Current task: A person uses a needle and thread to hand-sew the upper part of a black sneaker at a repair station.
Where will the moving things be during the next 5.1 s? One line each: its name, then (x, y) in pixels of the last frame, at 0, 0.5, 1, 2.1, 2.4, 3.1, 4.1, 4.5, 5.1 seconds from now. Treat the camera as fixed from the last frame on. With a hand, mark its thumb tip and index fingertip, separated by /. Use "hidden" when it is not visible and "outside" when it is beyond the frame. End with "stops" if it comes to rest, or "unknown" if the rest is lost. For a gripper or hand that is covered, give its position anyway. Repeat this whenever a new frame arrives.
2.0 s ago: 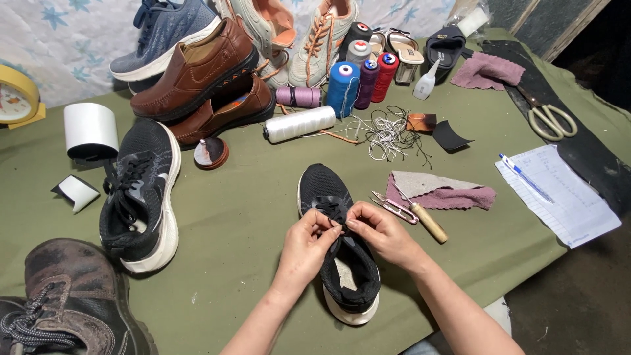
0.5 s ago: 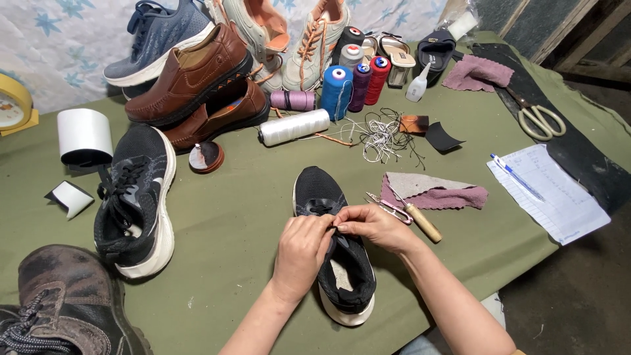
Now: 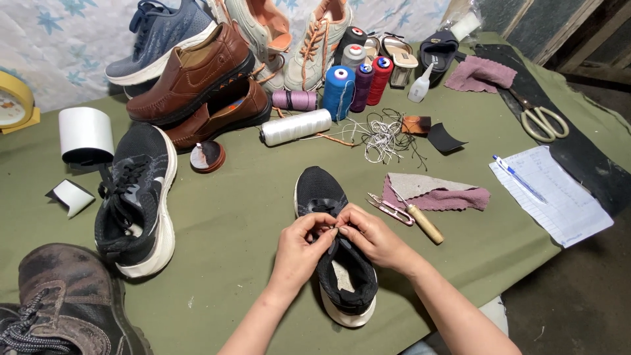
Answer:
black sneaker with white sole: (335, 245) (334, 243) (335, 242) (336, 243) (335, 243) (335, 243) (332, 242) (330, 243) (306, 247)
left hand: (336, 233)/(337, 222) (340, 243)/(334, 233) (336, 243)/(333, 227) (332, 232)/(332, 224) (339, 237)/(335, 226) (341, 240)/(325, 242) (312, 269)/(310, 219) (335, 272)/(308, 228) (286, 287)/(325, 242)
right hand: (339, 228)/(338, 229) (342, 237)/(341, 229) (340, 236)/(342, 235) (350, 220)/(351, 220) (342, 225)/(332, 224) (353, 217)/(353, 224) (367, 252)/(344, 227) (343, 273)/(335, 271) (347, 326)/(322, 320)

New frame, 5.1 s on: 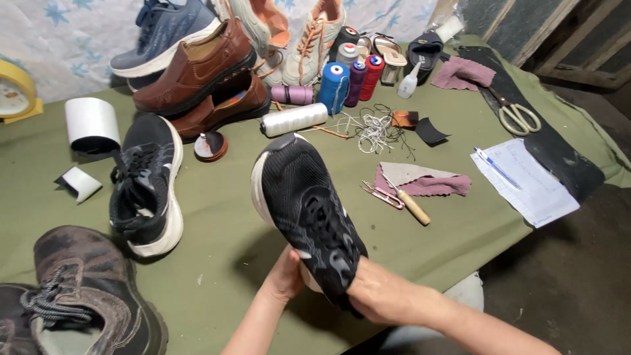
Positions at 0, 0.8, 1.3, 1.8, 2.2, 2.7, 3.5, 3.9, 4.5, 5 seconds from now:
black sneaker with white sole: (311, 223) (288, 236) (291, 235) (281, 240) (287, 241) (281, 243) (309, 259) stops
left hand: (295, 256)/(326, 221) (257, 275)/(287, 214) (251, 255)/(286, 214) (250, 259)/(291, 211) (238, 272)/(299, 209) (217, 240)/(298, 206) (258, 220)/(310, 206) (257, 220)/(309, 206) (259, 216)/(310, 204) (261, 215)/(317, 213)
right hand: (348, 289)/(326, 285) (325, 246)/(314, 242) (319, 338)/(304, 298) (314, 354)/(301, 321) (334, 266)/(321, 247) unknown

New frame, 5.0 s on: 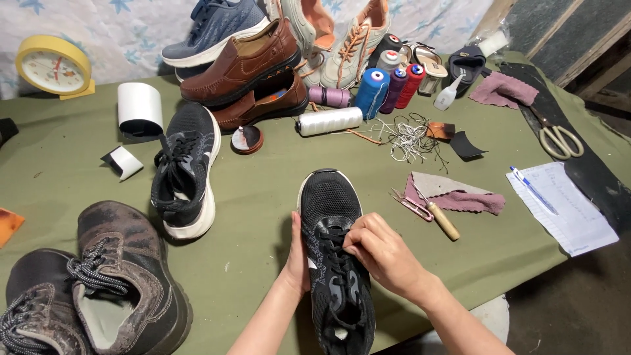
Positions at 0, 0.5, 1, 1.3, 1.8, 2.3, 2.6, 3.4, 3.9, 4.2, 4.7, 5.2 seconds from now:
black sneaker with white sole: (335, 259) (333, 259) (333, 258) (330, 256) (332, 257) (319, 242) (324, 240) (346, 245) (346, 245) (345, 246) (344, 244) (356, 239)
left hand: (294, 209)/(348, 214) (290, 210)/(341, 210) (291, 209)/(344, 212) (287, 206)/(339, 205) (293, 204)/(339, 201) (263, 210)/(303, 197) (273, 208)/(311, 196) (342, 231)/(343, 231) (335, 227)/(324, 246) (339, 229)/(336, 235) (355, 268)/(351, 209) (355, 256)/(337, 205)
right hand: (348, 243)/(350, 245) (367, 237)/(364, 234) (348, 249)/(346, 246) (348, 245)/(346, 237) (347, 221)/(340, 221) (376, 257)/(367, 257) (367, 263)/(360, 247) (374, 223)/(368, 220) (377, 239)/(378, 226) (368, 244)/(356, 222) (365, 240)/(362, 244) (374, 233)/(374, 232)

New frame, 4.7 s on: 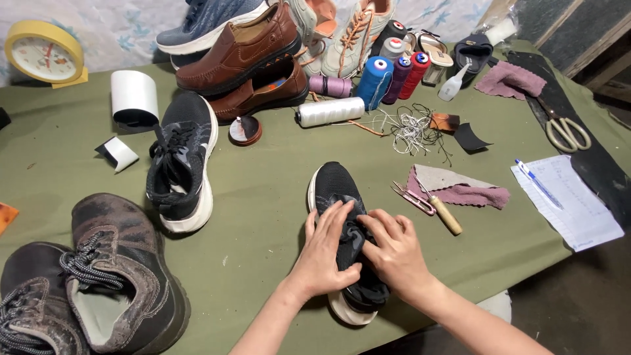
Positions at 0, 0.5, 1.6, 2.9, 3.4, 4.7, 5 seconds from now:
black sneaker with white sole: (346, 242) (358, 236) stops
left hand: (357, 267)/(353, 206) (357, 254)/(339, 202) (349, 225)/(349, 233) (367, 220)/(357, 218) (362, 225)/(362, 223) (354, 226)/(345, 231) (366, 219)/(363, 224)
right hand: (367, 238)/(364, 241) (376, 231)/(376, 229) (366, 222)/(366, 221) (374, 225)/(374, 228) (376, 212)/(360, 217) (371, 224)/(374, 227) (371, 224)/(375, 226)

